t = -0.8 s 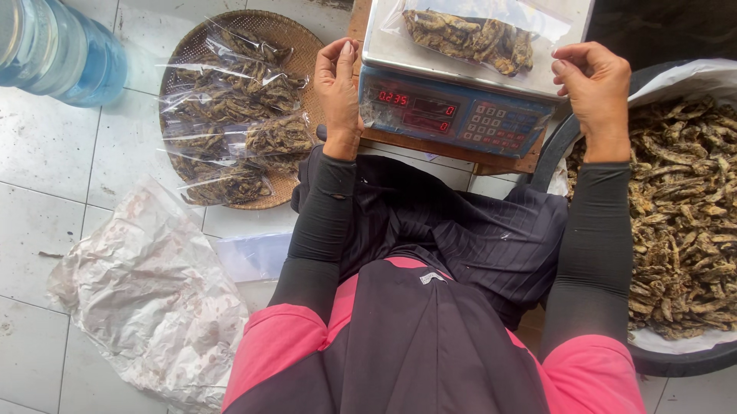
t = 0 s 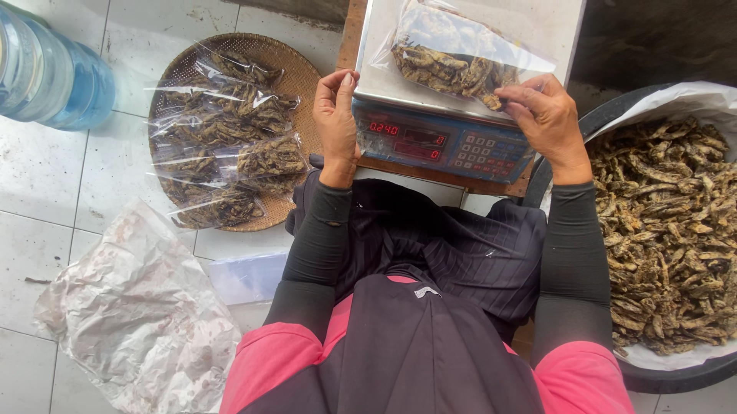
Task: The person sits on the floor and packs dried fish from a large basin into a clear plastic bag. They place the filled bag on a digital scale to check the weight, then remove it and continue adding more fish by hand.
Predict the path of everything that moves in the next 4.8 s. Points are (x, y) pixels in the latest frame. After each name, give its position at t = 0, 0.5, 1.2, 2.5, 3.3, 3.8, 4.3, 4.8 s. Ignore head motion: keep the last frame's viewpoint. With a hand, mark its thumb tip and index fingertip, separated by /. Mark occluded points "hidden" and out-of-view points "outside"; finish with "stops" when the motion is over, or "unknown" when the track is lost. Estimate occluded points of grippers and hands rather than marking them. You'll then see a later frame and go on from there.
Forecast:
clear plastic bag of dried fish: (458, 60) (458, 60) (458, 60) (458, 60) (471, 54) (422, 110) (369, 156) (387, 230)
left hand: (345, 79)/(350, 74) (347, 78)/(350, 73) (347, 77)/(352, 72) (338, 73)/(341, 67) (526, 108)/(525, 107) (354, 86)/(339, 42) (372, 214)/(357, 138) (370, 263)/(379, 201)
right hand: (507, 106)/(501, 89) (518, 100)/(537, 76) (524, 92)/(540, 78) (668, 174)/(679, 172) (567, 48)/(563, 44) (495, 46)/(487, 48) (394, 108)/(410, 104) (403, 215)/(402, 183)

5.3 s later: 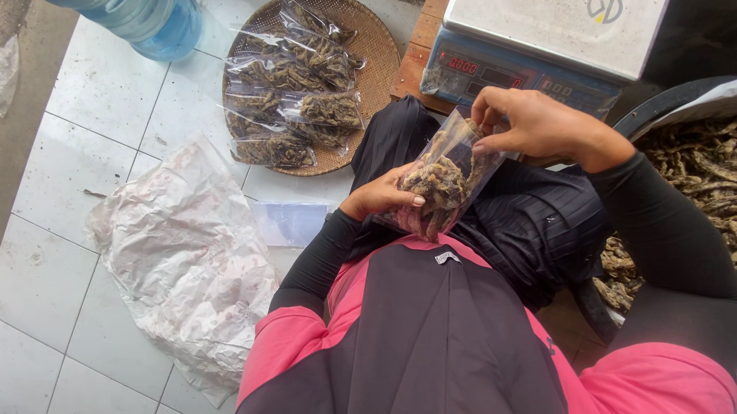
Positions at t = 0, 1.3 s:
right hand: (476, 152)/(479, 123) (455, 157)/(450, 145)

